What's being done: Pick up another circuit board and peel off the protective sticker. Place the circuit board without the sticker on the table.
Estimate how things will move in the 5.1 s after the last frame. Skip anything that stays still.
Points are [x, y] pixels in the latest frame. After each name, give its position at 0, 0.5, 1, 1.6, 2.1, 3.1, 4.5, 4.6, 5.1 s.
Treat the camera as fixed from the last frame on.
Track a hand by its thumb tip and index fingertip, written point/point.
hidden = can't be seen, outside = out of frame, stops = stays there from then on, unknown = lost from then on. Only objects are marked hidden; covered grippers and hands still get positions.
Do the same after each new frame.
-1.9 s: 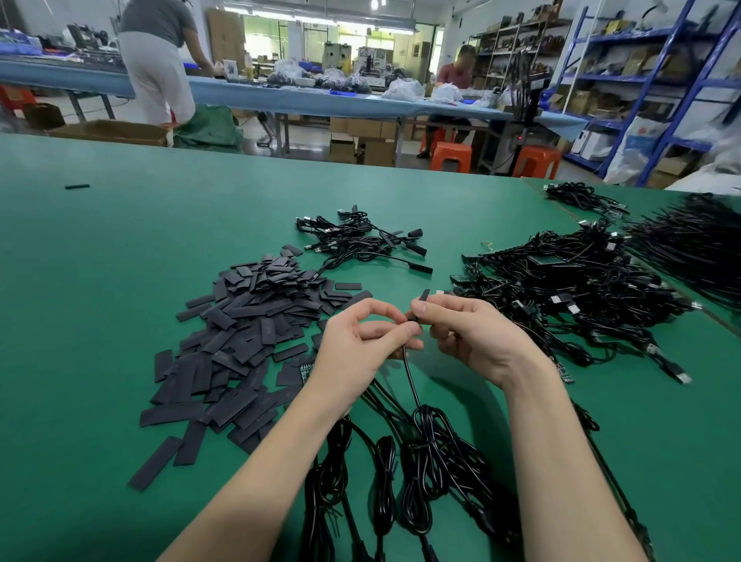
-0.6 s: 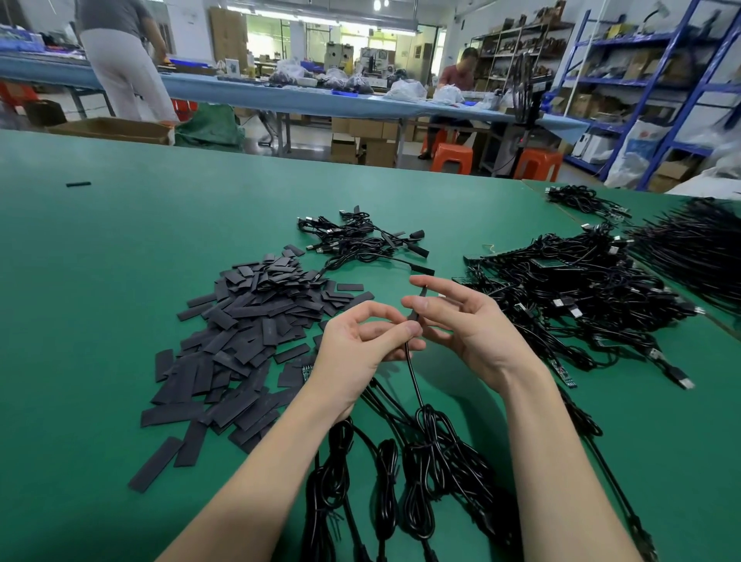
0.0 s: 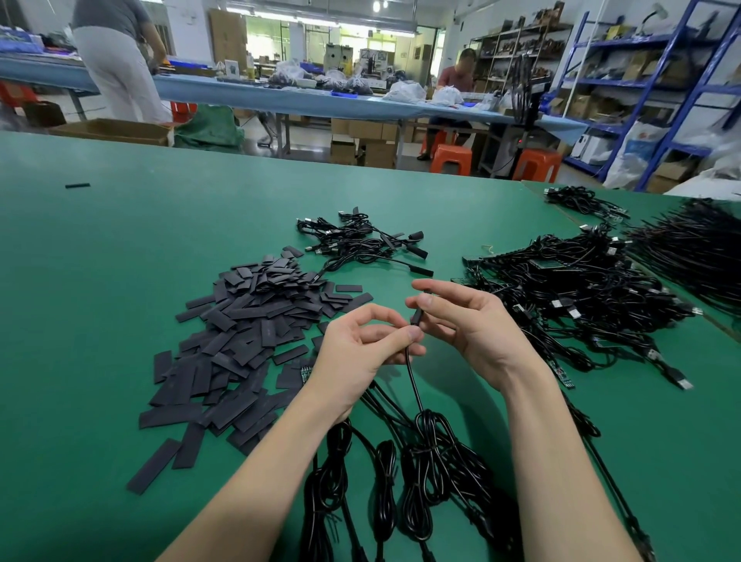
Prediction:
black USB cable with circuit board: [427, 426] [427, 426] [415, 413] [405, 288] hidden hidden hidden hidden hidden
flat black sleeve: [420, 308] [415, 309] [396, 292] [444, 248] hidden hidden hidden hidden hidden
left hand: [418, 331]/[405, 326] [418, 329]/[403, 325] [398, 316]/[386, 313] [371, 301]/[377, 312] [384, 305]/[391, 319] [344, 275]/[356, 314] [366, 275]/[341, 338] stops
right hand: [420, 302]/[409, 286] [416, 298]/[406, 283] [406, 302]/[397, 295] [404, 266]/[395, 276] [381, 222]/[381, 239] [365, 389]/[375, 388] [365, 345]/[372, 342] [367, 342]/[374, 339] [365, 342]/[384, 340]

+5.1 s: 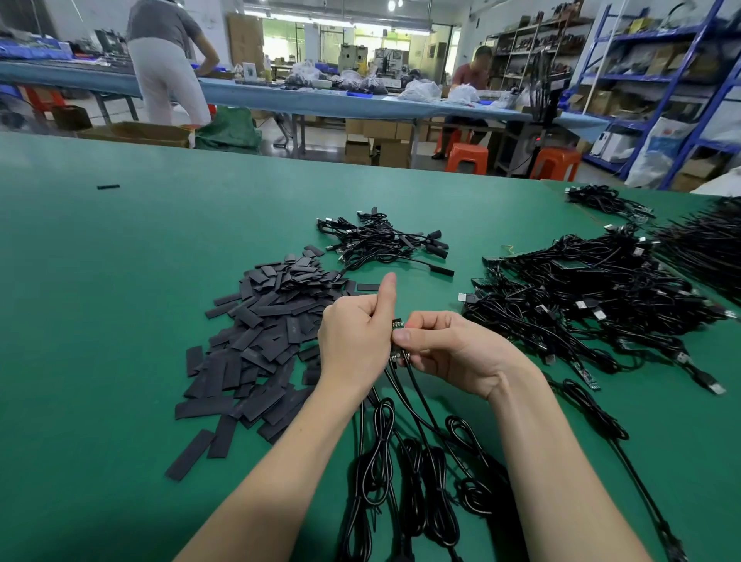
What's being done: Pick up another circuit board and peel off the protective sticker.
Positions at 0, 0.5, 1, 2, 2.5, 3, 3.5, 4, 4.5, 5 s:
black USB cable with circuit board: [465, 480] [466, 484] [469, 428] hidden hidden [469, 455] [466, 451] stops
circuit board panel with attached cables: [402, 440] [403, 444] [401, 453] [407, 459] stops
flat black sleeve: hidden hidden hidden hidden hidden [394, 265] [455, 270] [462, 273] [452, 285] [450, 284]
left hand: [393, 275]/[371, 337] [398, 273]/[374, 339] [424, 314]/[425, 318] unknown
right hand: [391, 340]/[411, 339] [394, 343]/[403, 337] [428, 285]/[438, 284] [339, 324]/[332, 320] [345, 334]/[344, 339] [401, 283]/[395, 257] [454, 271]/[463, 270] [457, 271]/[462, 270] [449, 291]/[441, 273] [446, 287]/[446, 268]

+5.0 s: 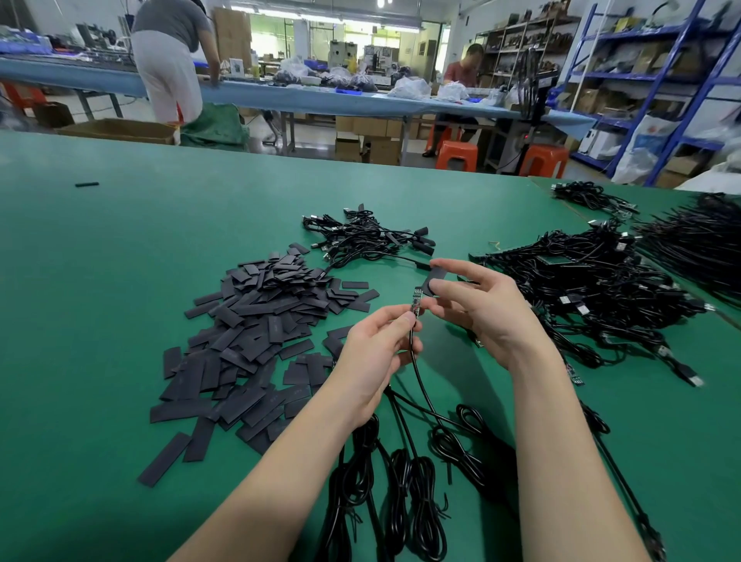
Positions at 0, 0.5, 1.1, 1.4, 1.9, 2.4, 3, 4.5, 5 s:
flat black sleeve: [433, 280] [433, 274] [438, 273] [442, 281] [447, 292] [435, 300] [441, 301] [437, 305] [432, 302]
left hand: [411, 316]/[421, 312] [414, 317]/[424, 312] [414, 315]/[432, 313] [418, 322]/[437, 317] [418, 323]/[422, 316] [416, 321]/[415, 320] [430, 333]/[427, 331] [428, 328]/[423, 330] [429, 328]/[420, 328]
right hand: [429, 284]/[429, 264] [423, 285]/[437, 275] [428, 276]/[430, 270] [437, 286]/[434, 282] [445, 297]/[438, 291] [431, 306]/[427, 300] [437, 305]/[433, 305] [430, 308]/[426, 315] [425, 302]/[425, 281]

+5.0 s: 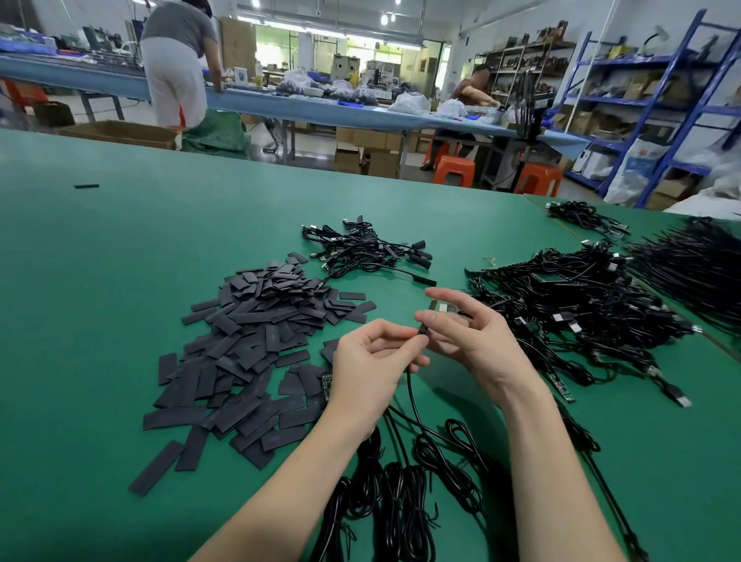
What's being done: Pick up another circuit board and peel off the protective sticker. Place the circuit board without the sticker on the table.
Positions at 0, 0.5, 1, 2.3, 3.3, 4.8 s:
black USB cable with circuit board: [433, 454] [431, 449] [431, 450] [427, 404] [394, 242] hidden
circuit board panel with attached cables: [380, 470] [380, 470] [380, 470] [379, 459] [370, 472] [373, 433]
flat black sleeve: [428, 316] [425, 312] [426, 311] [435, 286] [473, 230] hidden
left hand: [425, 342]/[416, 341] [420, 338]/[413, 337] [421, 338]/[415, 337] [416, 379]/[399, 389] [411, 352]/[397, 381] [395, 318]/[395, 313]
right hand: [422, 316]/[422, 295] [419, 314]/[421, 290] [421, 312]/[422, 286] [415, 353]/[420, 352] [411, 221]/[409, 224] [407, 324]/[402, 316]

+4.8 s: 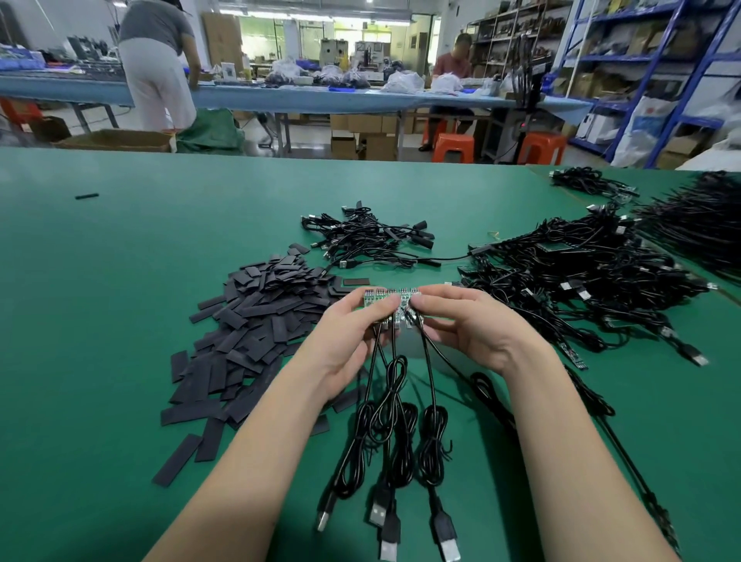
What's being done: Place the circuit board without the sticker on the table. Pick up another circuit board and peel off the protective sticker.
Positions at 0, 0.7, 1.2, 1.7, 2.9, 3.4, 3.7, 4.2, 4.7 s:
black USB cable with circuit board: [432, 438] [436, 440] [439, 441] [423, 376] hidden [425, 412] stops
circuit board panel with attached cables: [382, 411] [385, 413] [385, 417] [377, 443] stops
flat black sleeve: hidden hidden hidden hidden hidden [382, 248] [442, 252] [438, 264] [439, 265]
left hand: [398, 299]/[398, 294] [405, 302]/[413, 296] [410, 301]/[418, 293] [427, 322]/[421, 304] unknown
right hand: [411, 304]/[405, 297] [405, 291]/[407, 294] [413, 286]/[408, 289] [434, 259]/[437, 260] unknown

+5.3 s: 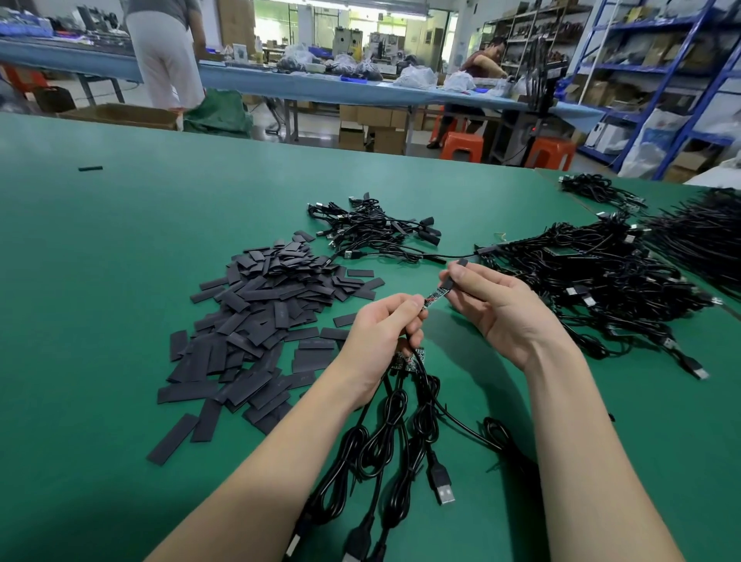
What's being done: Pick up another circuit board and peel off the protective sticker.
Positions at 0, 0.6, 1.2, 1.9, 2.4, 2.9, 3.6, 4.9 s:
flat black sleeve: [454, 275] [450, 281] [439, 288] [449, 282] [446, 290] [453, 292] [445, 295] [435, 284]
left hand: [419, 299]/[424, 318] [416, 299]/[421, 318] [416, 299]/[421, 315] [429, 308]/[429, 310] [431, 311]/[431, 314] [437, 314]/[436, 308] [433, 315]/[429, 316] [427, 308]/[422, 309]
right hand: [454, 271]/[445, 268] [450, 278]/[446, 270] [439, 290]/[432, 277] [444, 288]/[438, 282] [440, 300]/[433, 293] [446, 293]/[439, 290] [439, 301]/[431, 300] [436, 277]/[431, 259]

